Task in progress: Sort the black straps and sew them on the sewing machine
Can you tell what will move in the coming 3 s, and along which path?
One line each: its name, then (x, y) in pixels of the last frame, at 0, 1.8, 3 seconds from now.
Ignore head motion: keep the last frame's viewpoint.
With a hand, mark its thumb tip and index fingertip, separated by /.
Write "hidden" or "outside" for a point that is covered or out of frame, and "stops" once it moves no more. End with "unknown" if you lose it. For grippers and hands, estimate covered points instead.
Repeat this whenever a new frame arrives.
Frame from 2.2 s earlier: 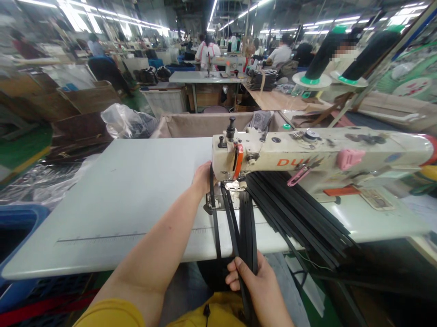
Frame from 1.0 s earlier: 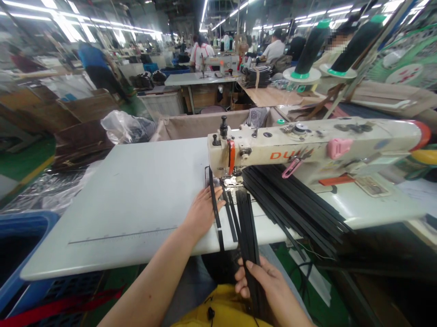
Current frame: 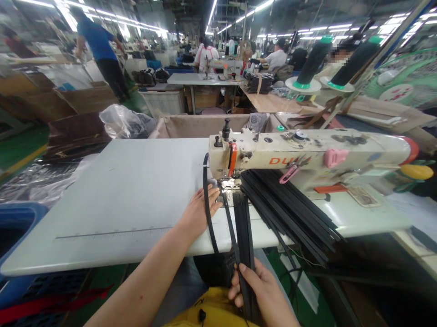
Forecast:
bundle of black straps: (245, 252) (242, 240) (272, 205)
right hand: (239, 260)/(238, 267) (231, 242)/(235, 248) (267, 214)/(277, 207)

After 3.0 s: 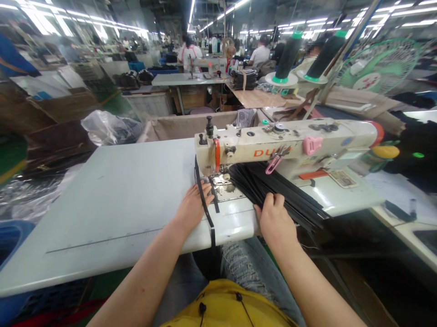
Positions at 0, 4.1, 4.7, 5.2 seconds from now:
bundle of black straps: (262, 195) (234, 225) (239, 235) (245, 250)
left hand: (210, 195)/(213, 187) (205, 168)/(207, 168) (211, 197)/(214, 188) (210, 196)/(213, 189)
right hand: (258, 204)/(266, 196) (218, 213)/(223, 219) (229, 221)/(229, 230) (232, 269)/(235, 263)

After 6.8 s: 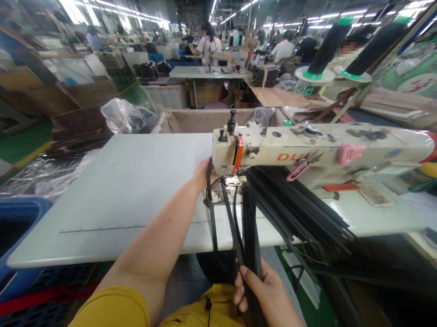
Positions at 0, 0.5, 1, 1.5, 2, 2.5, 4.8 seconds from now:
bundle of black straps: (251, 253) (249, 250) (249, 250) (254, 253) (279, 237) (279, 259) (249, 247)
right hand: (240, 263)/(242, 266) (237, 257)/(240, 262) (239, 254)/(240, 261) (245, 263)/(246, 266) (286, 262)/(287, 250) (265, 263)/(264, 273) (235, 251)/(235, 254)

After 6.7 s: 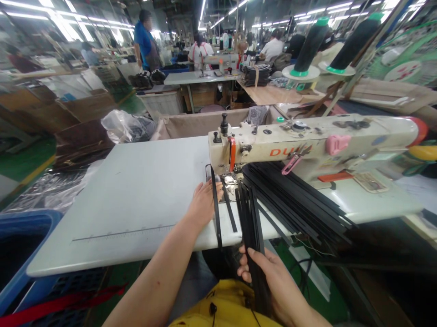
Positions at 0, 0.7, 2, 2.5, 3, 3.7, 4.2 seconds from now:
bundle of black straps: (254, 243) (255, 246) (250, 234) (248, 230) (249, 230) (256, 249) (257, 251)
right hand: (246, 245)/(242, 249) (248, 252)/(245, 259) (238, 234)/(242, 238) (236, 229)/(242, 235) (236, 228)/(242, 234) (246, 254)/(248, 261) (247, 258)/(247, 254)

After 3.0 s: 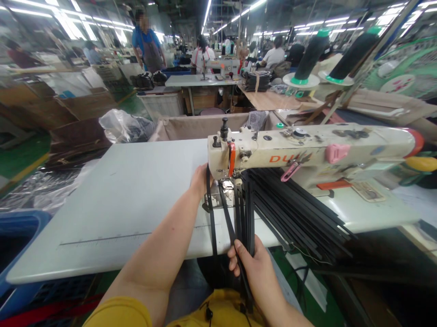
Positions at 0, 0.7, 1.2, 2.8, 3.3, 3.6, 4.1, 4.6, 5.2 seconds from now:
bundle of black straps: (246, 238) (253, 258) (254, 260) (247, 257) (246, 255) (245, 251) (244, 247) (246, 248) (247, 259)
left hand: (216, 171)/(218, 170) (218, 201)/(223, 192) (219, 201)/(223, 193) (212, 188)/(219, 184) unknown
right hand: (233, 235)/(238, 242) (243, 264)/(244, 271) (243, 268)/(243, 263) (240, 268)/(241, 266) (237, 263)/(238, 263) (237, 260)/(236, 259) (236, 256)/(235, 254) (236, 254)/(235, 254) (244, 270)/(239, 272)

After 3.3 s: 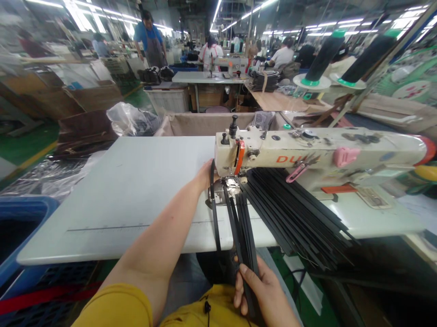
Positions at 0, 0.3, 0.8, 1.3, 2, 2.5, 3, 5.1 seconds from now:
bundle of black straps: (247, 253) (247, 248) (245, 245) (247, 246) (249, 256) (252, 256) (249, 252) (248, 242)
long stitched black strap: (215, 206) (215, 205) (215, 205) (217, 206) (216, 210) (218, 210) (212, 206) (203, 204)
right hand: (239, 260)/(239, 260) (239, 257)/(237, 256) (237, 253)/(236, 251) (238, 251)/(236, 252) (245, 266)/(239, 269) (244, 262)/(243, 267) (242, 262)/(241, 265) (238, 241)/(239, 248)

